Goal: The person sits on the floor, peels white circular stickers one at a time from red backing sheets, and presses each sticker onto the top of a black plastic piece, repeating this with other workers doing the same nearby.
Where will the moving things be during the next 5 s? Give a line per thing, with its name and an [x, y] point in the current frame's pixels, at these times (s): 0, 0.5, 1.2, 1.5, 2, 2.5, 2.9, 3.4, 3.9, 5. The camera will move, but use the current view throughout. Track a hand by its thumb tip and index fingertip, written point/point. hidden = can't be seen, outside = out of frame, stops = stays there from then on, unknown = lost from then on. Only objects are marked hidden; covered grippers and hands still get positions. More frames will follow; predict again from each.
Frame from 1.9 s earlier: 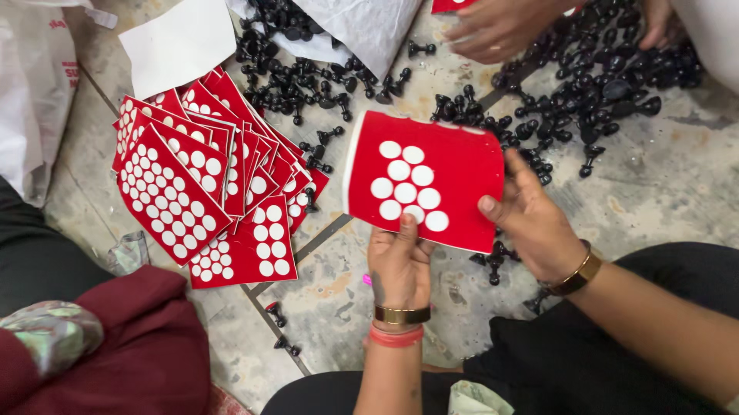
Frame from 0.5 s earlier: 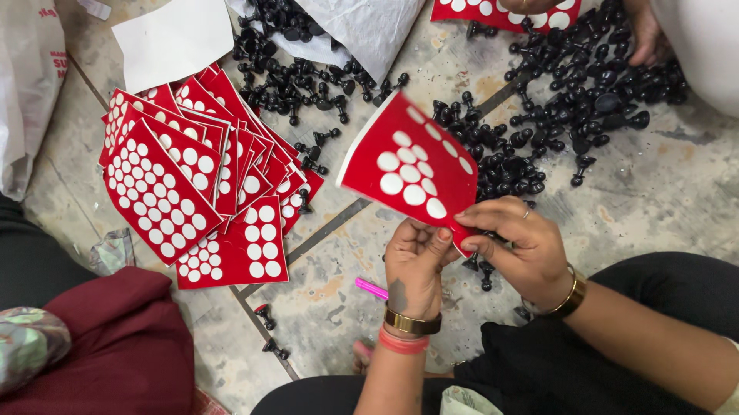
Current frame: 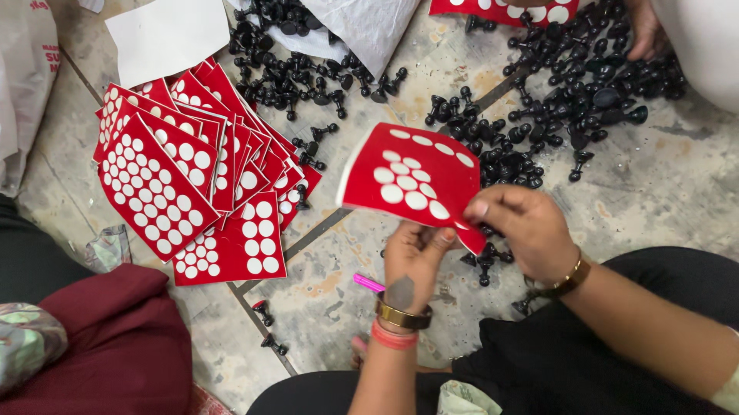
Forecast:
red sticker sheet with white circles: [416, 179] [428, 157] [366, 161] stops
round red sticker: hidden hidden [474, 177] [480, 188] [475, 203] [475, 202] [474, 202] hidden hidden hidden
black plastic chess piece: hidden hidden hidden hidden [473, 202] [473, 200] [471, 199] [482, 193] [463, 194] [331, 264]
left hand: [449, 230]/[446, 215] [451, 229]/[443, 232] [474, 239]/[457, 231] [459, 220]/[455, 212] [476, 212]/[472, 187] [477, 211]/[473, 187] [476, 208]/[472, 188] [484, 204]/[477, 184] [294, 264]/[242, 226] [318, 243]/[302, 226]
right hand: [480, 206]/[471, 205] [478, 207]/[473, 207] [488, 185]/[481, 165] [490, 189]/[487, 177] [483, 201]/[480, 197] [483, 202]/[481, 196] [481, 202]/[482, 194] [488, 198]/[484, 183] [472, 175]/[461, 183] [396, 276]/[385, 240]

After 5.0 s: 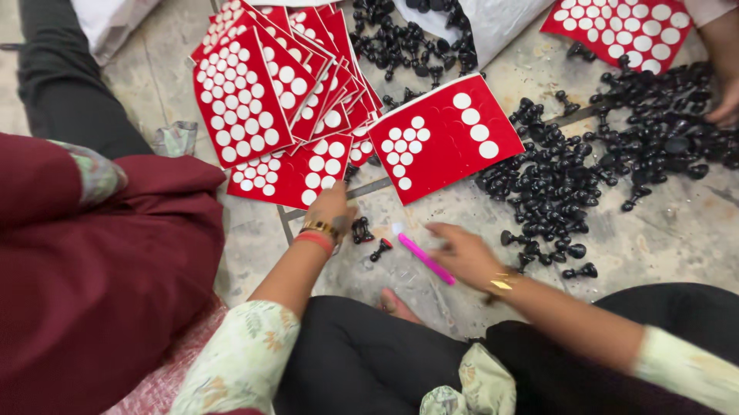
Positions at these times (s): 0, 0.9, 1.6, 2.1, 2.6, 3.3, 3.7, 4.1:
red sticker sheet with white circles: [446, 137] [446, 137] [446, 137] [446, 137] [442, 144] [462, 138] [473, 146] [503, 150]
black plastic chess piece: hidden hidden [429, 174] [351, 77] hidden hidden hidden hidden
left hand: [357, 206]/[346, 186] [403, 149]/[398, 141] [436, 176]/[433, 162] [450, 180]/[429, 153] [420, 193]/[359, 155] [456, 185]/[401, 177] [468, 182]/[453, 168] [517, 187]/[503, 163]
right hand: [426, 255]/[424, 220] [485, 219]/[475, 193] [477, 198]/[465, 198] [494, 213]/[491, 192] [475, 217]/[480, 196] [483, 196]/[473, 191] [506, 184]/[498, 186] [541, 181]/[539, 173]

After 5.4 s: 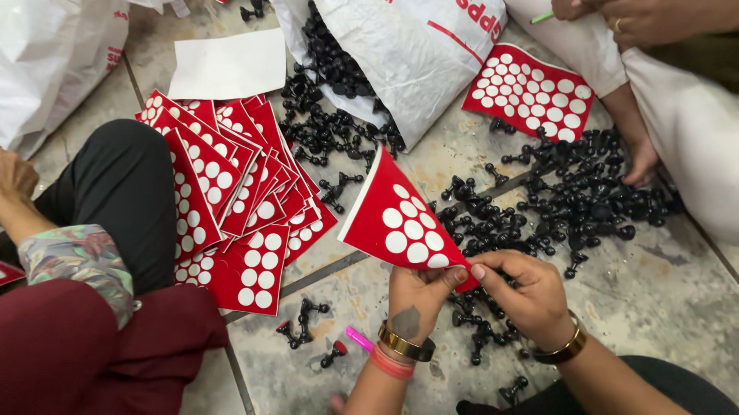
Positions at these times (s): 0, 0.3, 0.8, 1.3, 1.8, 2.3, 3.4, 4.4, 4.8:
red sticker sheet with white circles: [402, 219] [415, 225] [423, 215] [345, 199] stops
round red sticker: hidden hidden [481, 255] [481, 228] [475, 252] [476, 260] [472, 257] stops
black plastic chess piece: hidden hidden hidden hidden hidden [457, 264] [465, 251] stops
left hand: [464, 270]/[453, 256] [468, 273]/[443, 244] [448, 263]/[408, 215] [354, 247]/[295, 256] [440, 269]/[428, 267] [449, 270]/[455, 250] [468, 263]/[469, 237] [476, 269]/[476, 241] [474, 263]/[475, 240]
right hand: [478, 271]/[471, 264] [479, 274]/[477, 267] [495, 249]/[486, 250] [500, 239]/[491, 226] [484, 253]/[482, 245] stops

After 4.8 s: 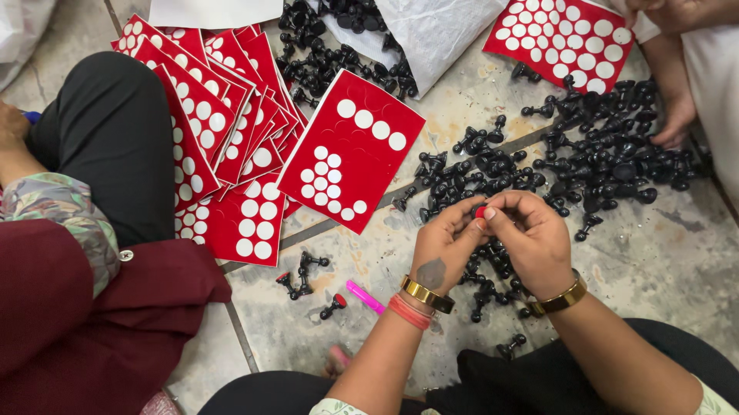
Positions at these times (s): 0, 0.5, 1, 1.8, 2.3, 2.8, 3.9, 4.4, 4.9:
red sticker sheet with white circles: [351, 150] [351, 150] [351, 150] [351, 150] [371, 157] [429, 201] [463, 190] [416, 215] [412, 220]
black plastic chess piece: hidden hidden hidden hidden [477, 192] [495, 199] [529, 236] [482, 281] [496, 261]
left hand: [481, 222]/[483, 199] [484, 214]/[489, 203] [411, 248]/[400, 247] [328, 79]/[274, 49] [347, 144]/[330, 136] [375, 204]/[372, 189] [434, 246]/[421, 225] [434, 251]/[430, 238] [448, 251]/[445, 240]
right hand: [493, 213]/[489, 208] [494, 210]/[486, 202] [467, 233]/[468, 201] [478, 213]/[472, 199] [462, 172]/[457, 152] [469, 197]/[457, 180] [504, 209]/[547, 163] [460, 259]/[453, 238] [463, 247]/[460, 240]

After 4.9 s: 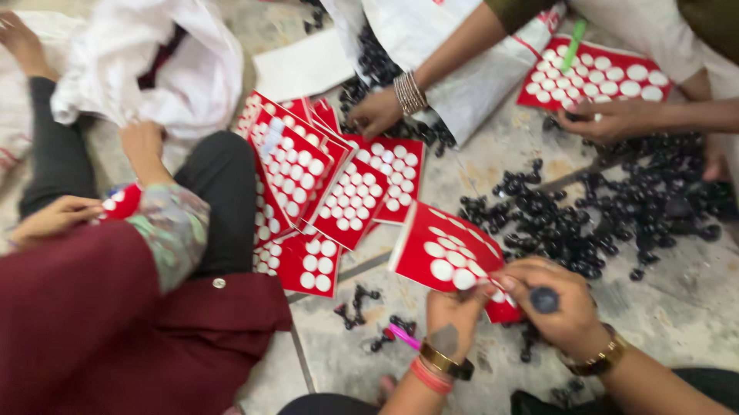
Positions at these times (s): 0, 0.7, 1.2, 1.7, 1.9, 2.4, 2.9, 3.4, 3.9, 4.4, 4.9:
red sticker sheet with white circles: [453, 256] [416, 220] stops
black plastic chess piece: [544, 300] [539, 260] [545, 274] [508, 269] [503, 273] [499, 280] [499, 281] [497, 282] [495, 286] [487, 283] [465, 292]
round red sticker: hidden [503, 259] [510, 272] [496, 271] [499, 279] [499, 284] [497, 285] [496, 285] [494, 287] [487, 284] [462, 292]
left hand: [495, 289]/[491, 278] [404, 246]/[377, 248] [497, 272]/[501, 276] [493, 276]/[484, 268] [497, 281]/[486, 272] [496, 284]/[484, 278] [490, 282]/[487, 276] [486, 284]/[484, 277] [495, 286]/[463, 270] [486, 287]/[481, 273] [411, 248]/[373, 232]
right hand: [508, 284]/[505, 278] [511, 255]/[510, 257] [525, 270]/[525, 259] [514, 276]/[503, 264] [512, 279]/[495, 264] [504, 286]/[490, 267] [507, 286]/[491, 267] [502, 288]/[487, 269] [503, 284]/[488, 270] [489, 291]/[474, 269] [486, 303]/[482, 280]

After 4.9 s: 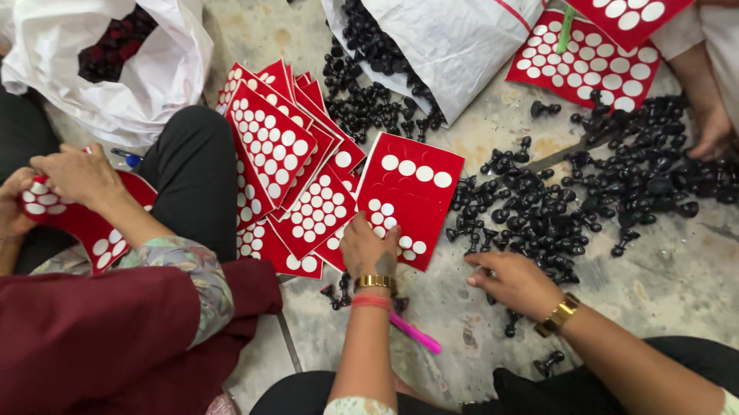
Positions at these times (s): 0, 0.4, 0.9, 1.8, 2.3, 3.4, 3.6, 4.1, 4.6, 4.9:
red sticker sheet with white circles: [406, 199] [432, 212] [500, 186] [503, 246] [467, 256] [449, 243] stops
black plastic chess piece: [452, 270] [431, 278] [399, 291] [399, 291] hidden hidden hidden hidden hidden hidden
round red sticker: [449, 270] [426, 278] [390, 289] [390, 289] hidden hidden hidden hidden hidden hidden
round red sticker: hidden hidden hidden hidden [414, 210] [435, 218] [449, 224] [489, 233] [494, 245] [495, 246]
black plastic chess piece: hidden hidden hidden hidden hidden [530, 214] [512, 203] [507, 237] [499, 241] [498, 241]
left hand: [398, 228]/[360, 213] [446, 268]/[420, 242] [503, 256]/[480, 222] [481, 255]/[481, 253] [407, 222]/[408, 202] [438, 222]/[428, 213] [456, 223]/[449, 217] [490, 241]/[475, 215] [490, 245]/[464, 211] [491, 246]/[465, 212]
right hand: [472, 281]/[468, 259] [454, 256]/[451, 246] [524, 248]/[509, 231] [527, 269]/[515, 257] [502, 251]/[498, 238] [516, 221]/[520, 206] [518, 223]/[509, 204] [517, 245]/[498, 227] stops

